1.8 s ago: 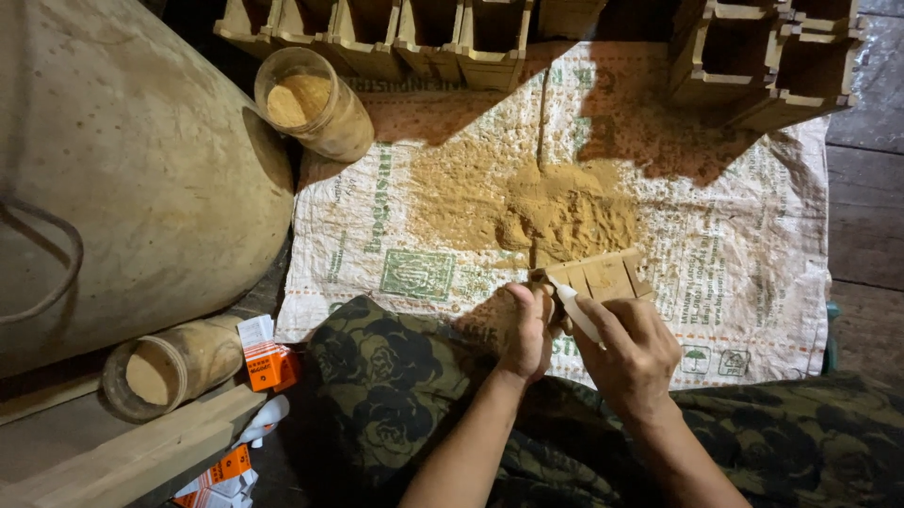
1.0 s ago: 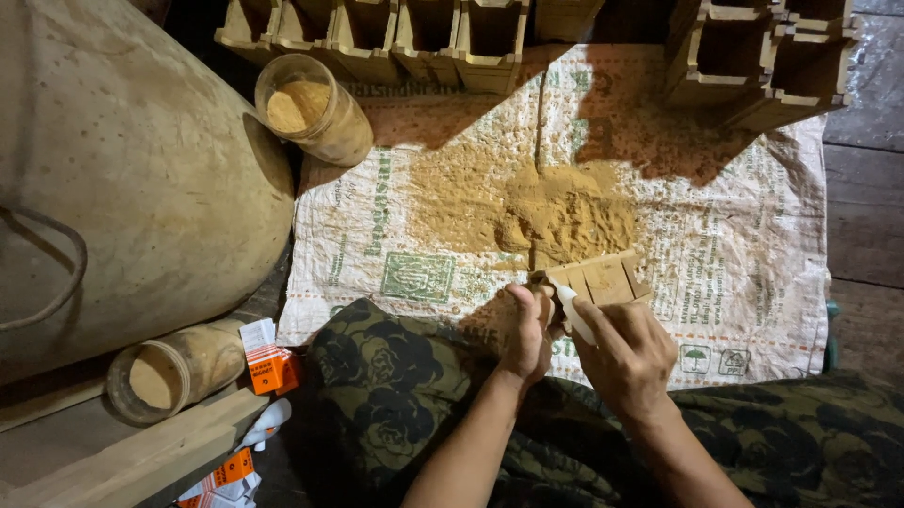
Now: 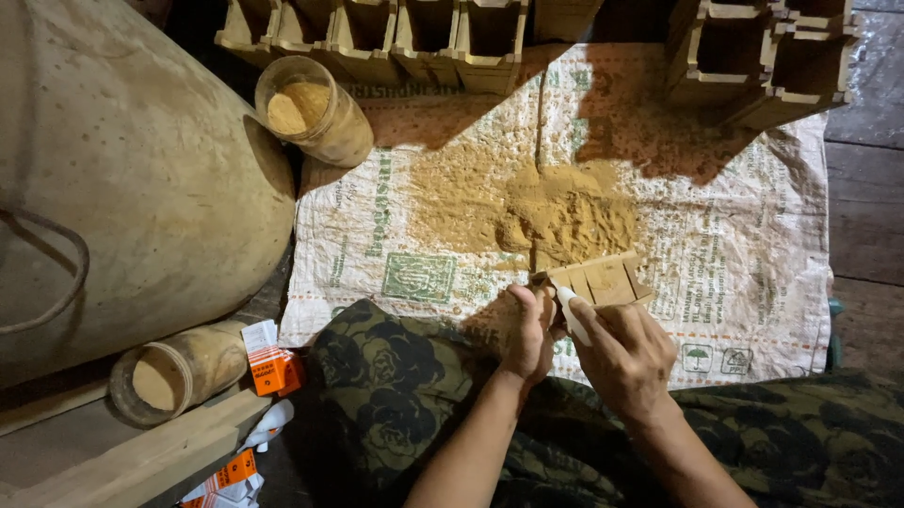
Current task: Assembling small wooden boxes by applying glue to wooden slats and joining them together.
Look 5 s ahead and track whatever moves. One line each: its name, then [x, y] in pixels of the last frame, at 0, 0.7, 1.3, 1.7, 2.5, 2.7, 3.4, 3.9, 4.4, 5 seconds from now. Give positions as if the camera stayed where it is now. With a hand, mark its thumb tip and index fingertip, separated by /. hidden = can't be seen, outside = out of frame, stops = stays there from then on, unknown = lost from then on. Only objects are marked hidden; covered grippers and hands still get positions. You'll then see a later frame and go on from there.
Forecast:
small slatted wooden box: [596, 284] [598, 285] [598, 286] [591, 291] [589, 295] [590, 295] [593, 296] [591, 296] [582, 290] [457, 225]
small white glue bottle: [573, 312] [585, 309] [594, 306] [605, 305] [623, 300] [625, 300] [639, 298] [643, 294] [697, 266] [672, 266]
left hand: [515, 289]/[576, 290] [512, 288]/[577, 308] [519, 279]/[576, 309] [515, 281]/[589, 289] [513, 290]/[562, 307] [508, 285]/[567, 300] [514, 288]/[583, 278] [509, 291]/[570, 274] [508, 298]/[538, 304] [469, 281]/[457, 247]
right hand: [570, 313]/[578, 301] [592, 313]/[587, 305] [605, 310]/[600, 305] [610, 307]/[608, 301] [633, 303]/[626, 294] [638, 303]/[630, 293] [648, 302]/[640, 288] [654, 301]/[645, 287] [680, 265]/[713, 256] [670, 282]/[686, 264]

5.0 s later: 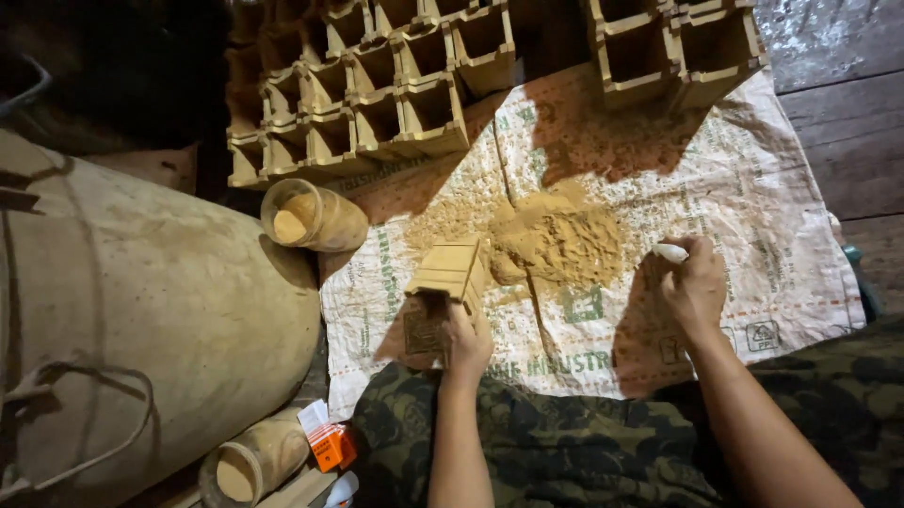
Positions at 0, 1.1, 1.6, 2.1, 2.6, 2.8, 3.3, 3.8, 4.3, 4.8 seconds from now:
small slatted wooden box: [452, 274] [555, 305] [559, 302] [510, 292] [515, 288] [515, 286] [527, 285] [525, 292] stops
left hand: [477, 320]/[457, 293] [510, 272]/[537, 316] [536, 325]/[533, 303] [490, 307]/[487, 319] [483, 303]/[489, 308] [479, 300]/[487, 306] [488, 303]/[507, 302] [489, 306]/[511, 325] [493, 307]/[513, 332] [495, 317]/[510, 304]
right hand: [674, 270]/[681, 249] [595, 318]/[595, 306] [604, 282]/[599, 309] [593, 273]/[588, 252] [587, 282]/[583, 279] [590, 283]/[593, 278] [564, 298]/[567, 290] [570, 295]/[576, 284] stops

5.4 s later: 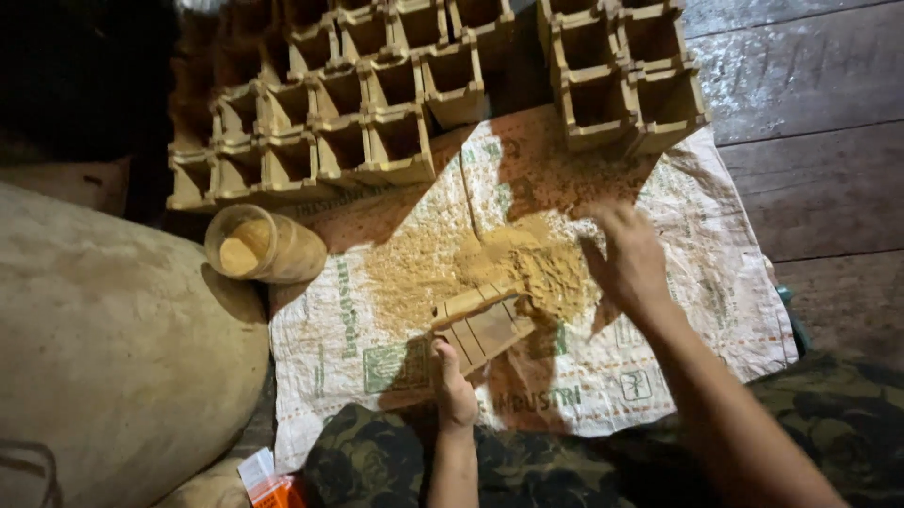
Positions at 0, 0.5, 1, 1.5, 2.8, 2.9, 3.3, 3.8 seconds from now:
small slatted wooden box: [597, 110] [600, 158] [593, 164] [563, 170] [594, 114] [590, 116] [598, 117] [591, 127]
left hand: [439, 344]/[450, 368] [429, 347]/[451, 328] [429, 343]/[456, 326] [429, 346]/[455, 323] [439, 343]/[452, 361] [436, 346]/[451, 365] [434, 346]/[442, 369] [430, 341]/[434, 316]
right hand: [585, 236]/[578, 218] [576, 202]/[585, 202] [587, 232]/[575, 217] [569, 227]/[566, 222] [612, 136]/[598, 132] [600, 148]/[588, 134] [607, 146]/[590, 133] [539, 315]/[534, 300]

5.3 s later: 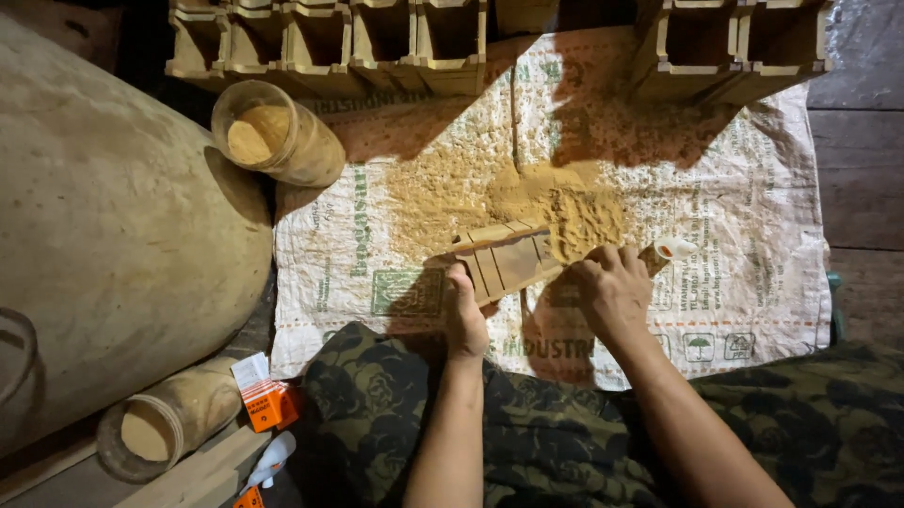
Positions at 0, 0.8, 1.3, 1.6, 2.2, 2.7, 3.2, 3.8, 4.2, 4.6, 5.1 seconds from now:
small slatted wooden box: [506, 261] [519, 262] [526, 265] [528, 265] [527, 267] [518, 262] [514, 263] [521, 261] stops
left hand: [448, 268]/[465, 249] [475, 270]/[495, 286] [475, 275]/[492, 280] [480, 273]/[499, 291] [479, 270]/[503, 285] [466, 273]/[478, 253] [460, 268]/[475, 245] [468, 266]/[484, 249] [478, 265]/[499, 247] [480, 265]/[491, 249] [464, 269]/[484, 246]
right hand: [582, 278]/[583, 275] [541, 282]/[562, 260] [546, 294]/[571, 249] [550, 294]/[581, 250] [538, 292]/[578, 238] [595, 240]/[593, 232] [586, 264]/[592, 262] [547, 284]/[579, 252] [529, 286]/[573, 233] [526, 291]/[572, 233] [576, 269]/[580, 270]

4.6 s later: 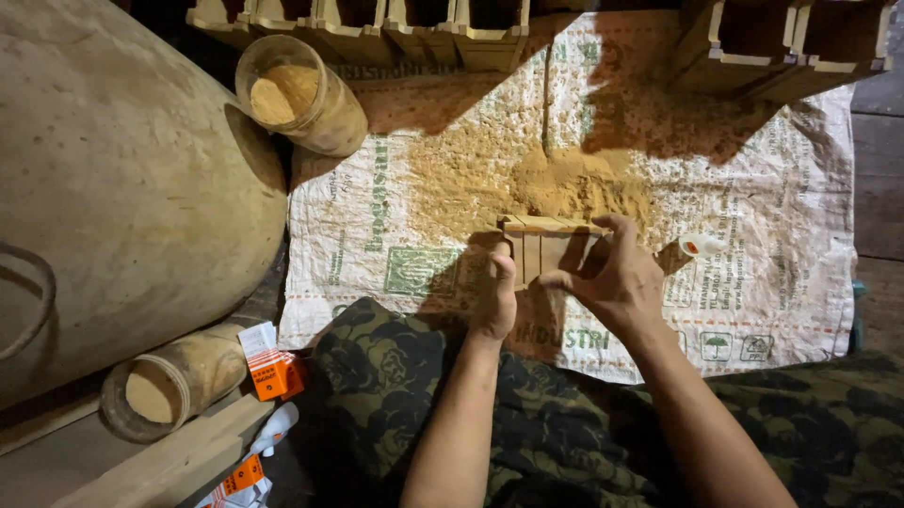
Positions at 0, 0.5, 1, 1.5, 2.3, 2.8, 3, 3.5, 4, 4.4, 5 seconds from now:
left hand: [503, 251]/[512, 236] [486, 254]/[505, 232] [497, 251]/[525, 261] [502, 255]/[523, 234] [479, 256]/[519, 243] [491, 250]/[516, 235] [497, 250]/[521, 235] [511, 250]/[525, 233] [500, 256]/[525, 235] [484, 255]/[512, 240] [497, 264]/[525, 243]
right hand: [549, 281]/[602, 224] [596, 262]/[600, 264] [570, 277]/[571, 278] [541, 284]/[575, 262] [615, 244]/[617, 240] [620, 255]/[622, 258] [569, 279]/[572, 276] [537, 283]/[558, 267] [536, 274]/[564, 261] [616, 243]/[640, 240] [547, 285]/[603, 237]

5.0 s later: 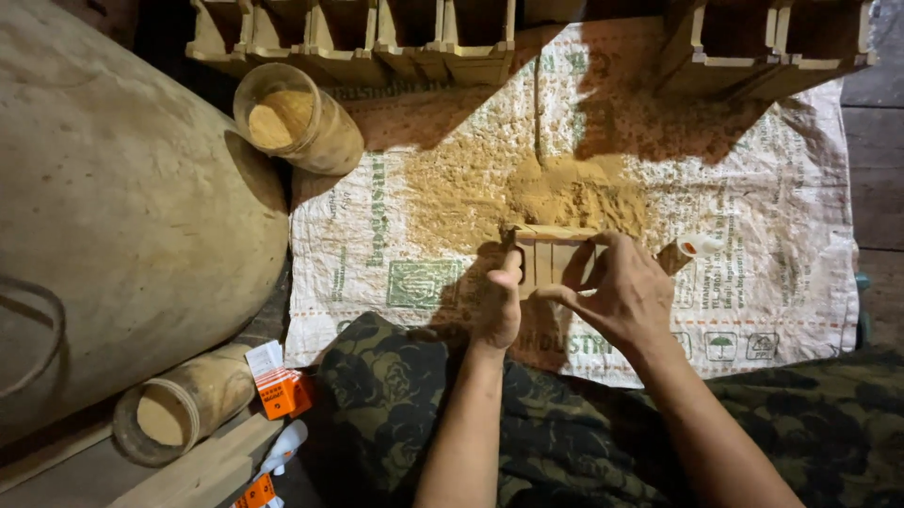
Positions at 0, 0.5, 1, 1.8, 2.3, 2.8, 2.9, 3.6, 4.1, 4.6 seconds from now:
left hand: [496, 274]/[524, 251] [484, 274]/[509, 254] [473, 274]/[531, 253] [475, 283]/[500, 260] [486, 276]/[495, 253] [492, 281]/[493, 257] [500, 280]/[499, 259] [478, 280]/[496, 252] [479, 279]/[492, 256] [493, 273]/[505, 251]
right hand: [545, 293]/[599, 243] [607, 267]/[620, 234] [615, 259]/[614, 238] [587, 272]/[594, 267] [598, 276]/[612, 256] [607, 277]/[617, 255] [601, 274]/[613, 255] [612, 270]/[618, 242] [610, 274]/[616, 269] [578, 283]/[605, 253]

